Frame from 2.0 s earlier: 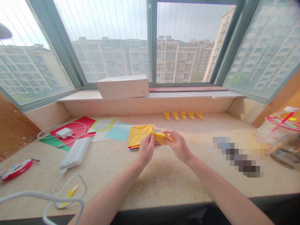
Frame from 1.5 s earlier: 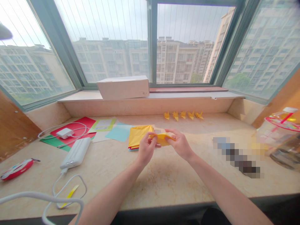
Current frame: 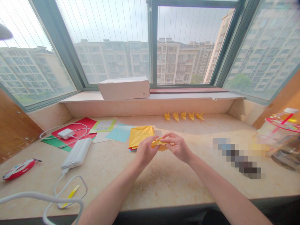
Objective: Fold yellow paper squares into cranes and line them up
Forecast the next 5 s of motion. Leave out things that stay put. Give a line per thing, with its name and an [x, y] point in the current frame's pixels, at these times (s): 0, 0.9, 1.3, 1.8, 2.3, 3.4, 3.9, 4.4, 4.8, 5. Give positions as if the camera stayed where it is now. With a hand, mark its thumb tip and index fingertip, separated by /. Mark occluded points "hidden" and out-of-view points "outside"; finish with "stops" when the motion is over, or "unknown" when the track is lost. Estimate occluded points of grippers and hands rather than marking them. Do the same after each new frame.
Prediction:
partly folded yellow paper crane: [161, 145] [161, 145] [162, 143] [163, 144] [164, 145] [167, 137] stops
left hand: [158, 144]/[160, 138] [158, 145]/[161, 141] [161, 145]/[162, 140] [162, 142]/[162, 143] [160, 141]/[158, 150] [157, 137]/[156, 136] [157, 137]/[155, 138] [156, 134]/[155, 139] [156, 135]/[157, 136] [156, 135]/[157, 139]
right hand: [167, 144]/[160, 142] [166, 144]/[160, 144] [169, 141]/[164, 143] [166, 142]/[163, 138] [165, 141]/[164, 138] [170, 132]/[169, 133] stops

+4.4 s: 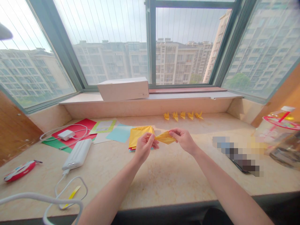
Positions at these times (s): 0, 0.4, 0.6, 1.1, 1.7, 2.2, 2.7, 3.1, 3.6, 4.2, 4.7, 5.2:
partly folded yellow paper crane: [166, 137] [166, 137] [166, 137] [166, 137] [166, 141] [165, 136] [160, 141] [162, 145] [163, 146] [161, 139] stops
left hand: [155, 134]/[155, 139] [155, 135]/[156, 135] [155, 135]/[157, 139] [156, 136]/[156, 139] [159, 138]/[158, 149] [154, 135]/[157, 144] [155, 134]/[159, 139] [160, 139]/[160, 146] unknown
right hand: [169, 133]/[168, 133] [170, 132]/[169, 133] [170, 132]/[169, 133] [170, 132]/[169, 133] [168, 136]/[166, 137] [170, 132]/[170, 133] [162, 150]/[160, 148] [165, 139]/[163, 137] [165, 138]/[164, 136] [165, 139]/[165, 139] stops

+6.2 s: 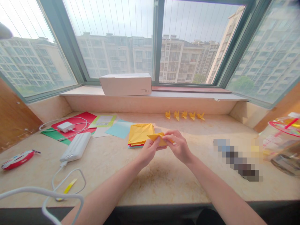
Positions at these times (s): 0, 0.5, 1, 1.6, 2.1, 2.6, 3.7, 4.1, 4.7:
partly folded yellow paper crane: [159, 139] [159, 142] [161, 140] [164, 141] [164, 142] [165, 142] [165, 145] [165, 146] [160, 135]
left hand: [161, 137]/[167, 137] [160, 137]/[163, 138] [160, 137]/[163, 136] [161, 137]/[164, 140] [166, 141]/[169, 145] [166, 141]/[168, 147] [166, 143]/[166, 149] [166, 143]/[165, 151] [159, 135]/[158, 135]
right hand: [166, 140]/[162, 139] [165, 142]/[160, 142] [167, 139]/[163, 140] [170, 136]/[166, 137] [168, 137]/[166, 134] [168, 135]/[167, 131] [165, 140]/[165, 132] [166, 138]/[165, 135] [163, 138]/[166, 137]

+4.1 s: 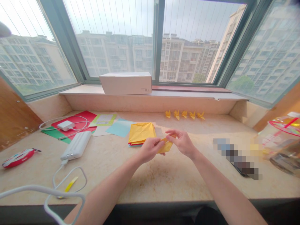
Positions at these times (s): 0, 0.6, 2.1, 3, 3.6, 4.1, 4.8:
partly folded yellow paper crane: [165, 144] [160, 134] [157, 136] [158, 139] [158, 135] stops
left hand: [167, 142]/[166, 150] [160, 134]/[158, 133] [161, 135]/[165, 138] [161, 137]/[158, 147] [162, 137]/[164, 139] [162, 137]/[163, 139] [161, 137]/[162, 136]
right hand: [166, 137]/[165, 133] [163, 137]/[166, 136] [164, 140]/[160, 137] [160, 138]/[160, 138] [163, 139]/[161, 138] [161, 140]/[158, 138] [163, 136]/[160, 136]

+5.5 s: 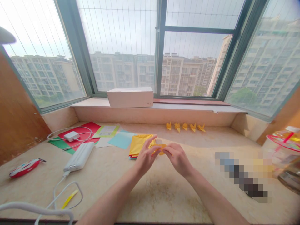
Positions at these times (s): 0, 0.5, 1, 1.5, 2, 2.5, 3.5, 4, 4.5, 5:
partly folded yellow paper crane: [160, 149] [164, 154] [164, 155] [162, 145] [162, 148] [162, 150] [157, 149] [158, 150] [160, 151] [162, 147]
left hand: [159, 150]/[162, 149] [161, 153]/[162, 153] [162, 153]/[163, 154] [161, 147]/[159, 146] [163, 149]/[160, 148] [166, 152]/[166, 150] [160, 147]/[160, 149] [160, 147]/[162, 148] [161, 148]/[162, 151] [162, 148]/[158, 148]

